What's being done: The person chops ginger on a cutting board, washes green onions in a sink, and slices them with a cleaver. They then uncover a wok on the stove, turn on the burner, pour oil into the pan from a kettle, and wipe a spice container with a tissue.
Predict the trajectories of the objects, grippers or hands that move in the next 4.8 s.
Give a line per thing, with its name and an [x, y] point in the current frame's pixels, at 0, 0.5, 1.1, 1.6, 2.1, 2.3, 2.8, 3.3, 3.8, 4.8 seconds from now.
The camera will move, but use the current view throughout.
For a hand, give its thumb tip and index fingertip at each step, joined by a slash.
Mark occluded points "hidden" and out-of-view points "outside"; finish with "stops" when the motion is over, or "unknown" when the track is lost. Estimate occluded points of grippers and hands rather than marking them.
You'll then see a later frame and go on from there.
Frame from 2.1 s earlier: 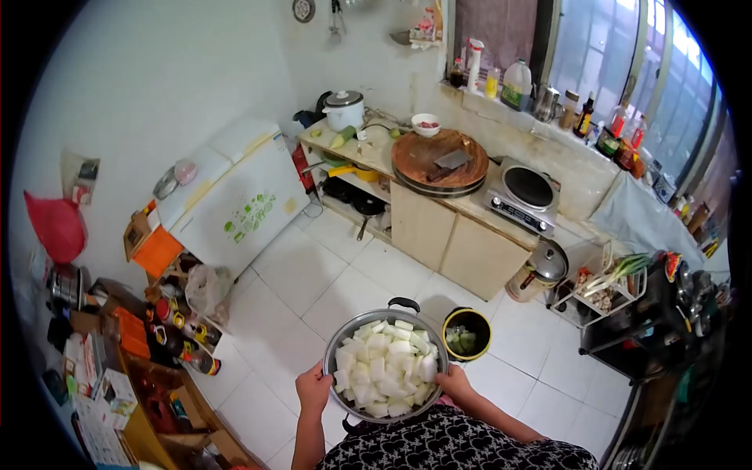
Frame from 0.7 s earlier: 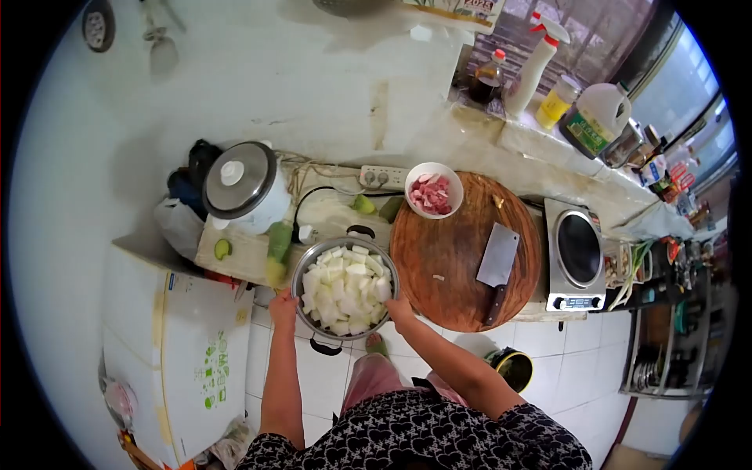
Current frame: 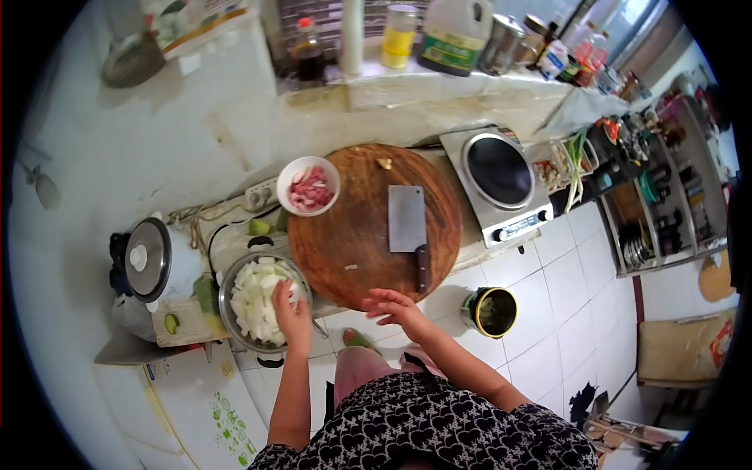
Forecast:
cleaver with dark handle: [409, 227] [409, 227] [422, 229] [449, 212] [445, 214] [441, 218] [445, 238] [437, 238] [436, 240] [427, 238]
piece of ginger: [384, 163] [384, 163] [384, 163] [388, 164] [422, 235] [421, 237] [415, 245] stops
left hand: [301, 299]/[290, 282] [425, 287]/[419, 278] [449, 280]/[438, 268] [388, 167]/[388, 159] [427, 239]/[423, 225] [421, 243]/[418, 230] [415, 247]/[416, 236] stops
right hand: [382, 303]/[372, 293] [490, 309]/[480, 303] [436, 252]/[433, 254] [469, 243]/[476, 236] [465, 238]/[463, 228] [476, 237]/[469, 226] [483, 251]/[474, 241] [476, 249]/[470, 244] [472, 253]/[465, 246] [461, 255]/[460, 252]

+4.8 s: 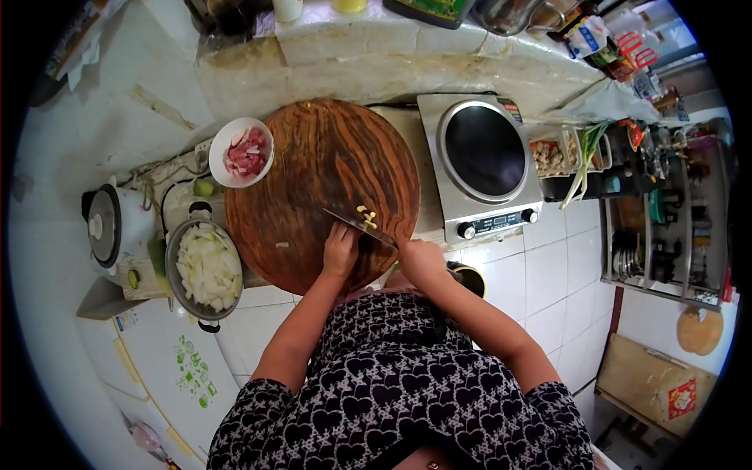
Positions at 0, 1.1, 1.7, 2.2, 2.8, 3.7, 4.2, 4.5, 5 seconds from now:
cleaver with dark handle: [364, 229] [359, 216] [374, 220] [376, 242] [415, 206] [390, 164] stops
piece of ginger: [355, 231] [358, 231] [274, 210] [269, 214] stops
small pale food scrap: [282, 244] [282, 244] [282, 244] [282, 244] [301, 248] [334, 254] [456, 305] [514, 320] hidden
left hand: [354, 234]/[358, 223] [360, 233]/[362, 226] [272, 216]/[269, 215] [365, 231]/[364, 217] [291, 230]/[288, 224] [332, 257]/[325, 253] [456, 308]/[461, 297] [482, 304]/[483, 296] [534, 299]/[534, 294]
right hand: [404, 255]/[404, 250] [389, 244]/[388, 235] [423, 229]/[412, 218] [407, 241]/[392, 230] [444, 237]/[443, 221] [426, 241]/[426, 228] [469, 304]/[466, 299] [510, 325]/[511, 321] [527, 326]/[524, 324]

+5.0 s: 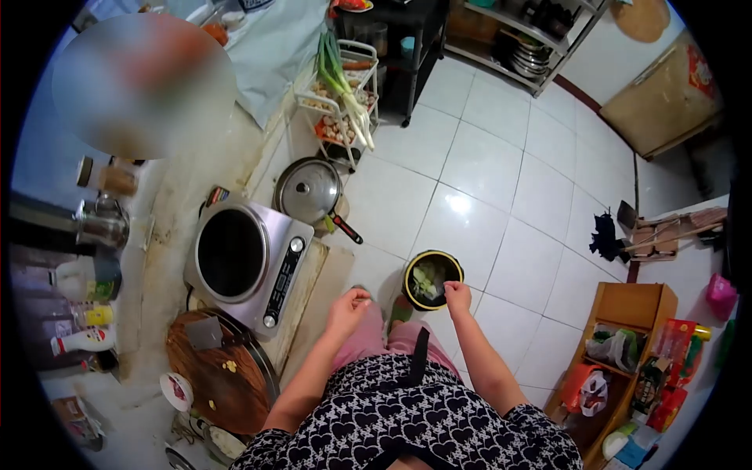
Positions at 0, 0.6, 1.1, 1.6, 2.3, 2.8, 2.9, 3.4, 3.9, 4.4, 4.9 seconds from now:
tied bunch of green onions: [343, 89] [343, 89] [343, 89] [338, 80] [337, 83] [328, 81] [324, 84] [322, 84] [316, 82] [317, 88] [316, 90]
left hand: [368, 302]/[367, 296] [364, 192]/[363, 189] [370, 139]/[368, 140] [359, 100]/[350, 103] [354, 111]/[342, 109] [333, 105]/[324, 101] [323, 105]/[315, 101] [330, 68]/[314, 61] [324, 70]/[317, 63] [326, 62]/[319, 60] [335, 61]/[329, 51]
right hand: [446, 285]/[445, 284] [427, 234]/[425, 232] [439, 157]/[436, 159] [433, 106]/[431, 109] [339, 57]/[333, 59] [332, 53]/[327, 53] [334, 52]/[331, 51] [332, 54]/[334, 51] [323, 43]/[329, 47] [326, 40]/[328, 47] [343, 46]/[342, 48]

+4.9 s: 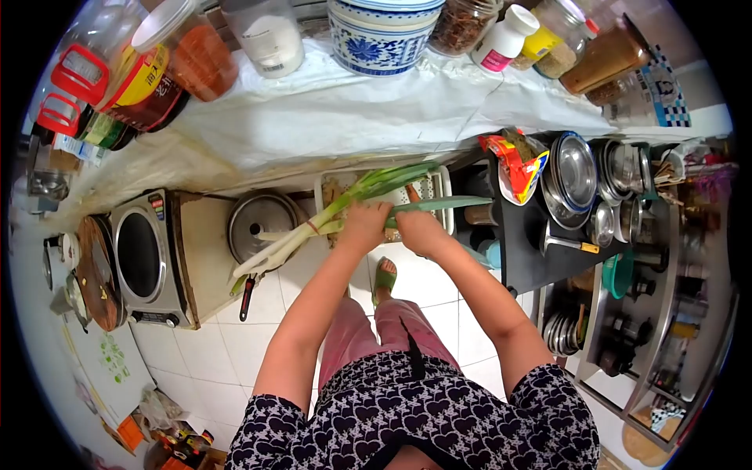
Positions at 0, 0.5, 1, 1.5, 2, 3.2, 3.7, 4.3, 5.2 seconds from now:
loose green onion leaves: hidden [373, 263] [375, 260] [377, 257] [468, 207] [457, 233] [462, 262] [435, 250] [372, 399]
left hand: [375, 226]/[390, 205] [375, 211]/[384, 195] [377, 219]/[385, 200] [384, 214]/[390, 199] [359, 195]/[363, 176] [382, 205]/[379, 177] [381, 197]/[383, 180] [419, 228]/[411, 202] [371, 403]/[384, 397]
right hand: [404, 228]/[402, 225] [398, 207]/[395, 214] [395, 217]/[398, 219] [404, 211]/[402, 220] [423, 192]/[427, 186] [499, 185]/[488, 198] [490, 219]/[488, 228] [457, 207]/[449, 220] [349, 378]/[349, 381]

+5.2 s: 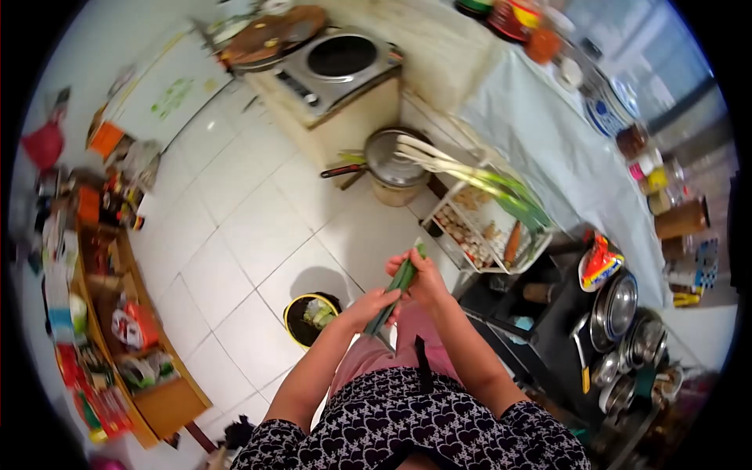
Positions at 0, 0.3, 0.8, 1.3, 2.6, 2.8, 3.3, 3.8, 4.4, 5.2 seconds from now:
loose green onion leaves: [397, 288] [342, 294] [287, 398] outside outside outside outside outside outside outside
left hand: [396, 289]/[404, 300] [317, 367]/[328, 370] [292, 418]/[278, 412] outside outside outside outside unknown
right hand: [412, 249]/[401, 256] [363, 252]/[356, 263] [268, 372]/[273, 380] outside outside outside unknown

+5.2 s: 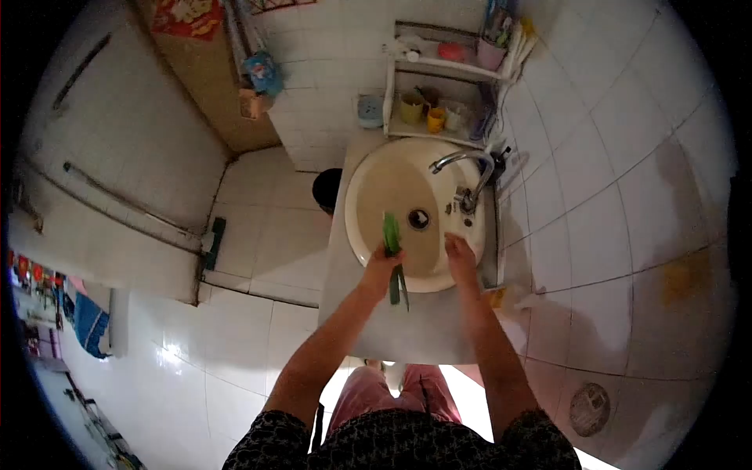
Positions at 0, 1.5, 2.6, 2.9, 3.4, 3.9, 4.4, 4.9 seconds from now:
loose green onion leaves: [394, 253] [403, 210] [411, 215] [404, 202] [407, 199] [410, 205] [410, 197] [425, 209]
left hand: [403, 252]/[398, 242] [405, 213]/[401, 215] [405, 229]/[400, 239] [406, 230]/[401, 237] [409, 191]/[416, 199] [407, 204]/[413, 212] [416, 227]/[423, 233] [385, 260]/[381, 253]
right hand: [446, 241]/[447, 235] [404, 185]/[396, 197] [413, 186]/[410, 189] [412, 184]/[406, 192] [452, 181]/[458, 179] [447, 189]/[453, 195] [413, 194]/[408, 204] [423, 207]/[426, 208]

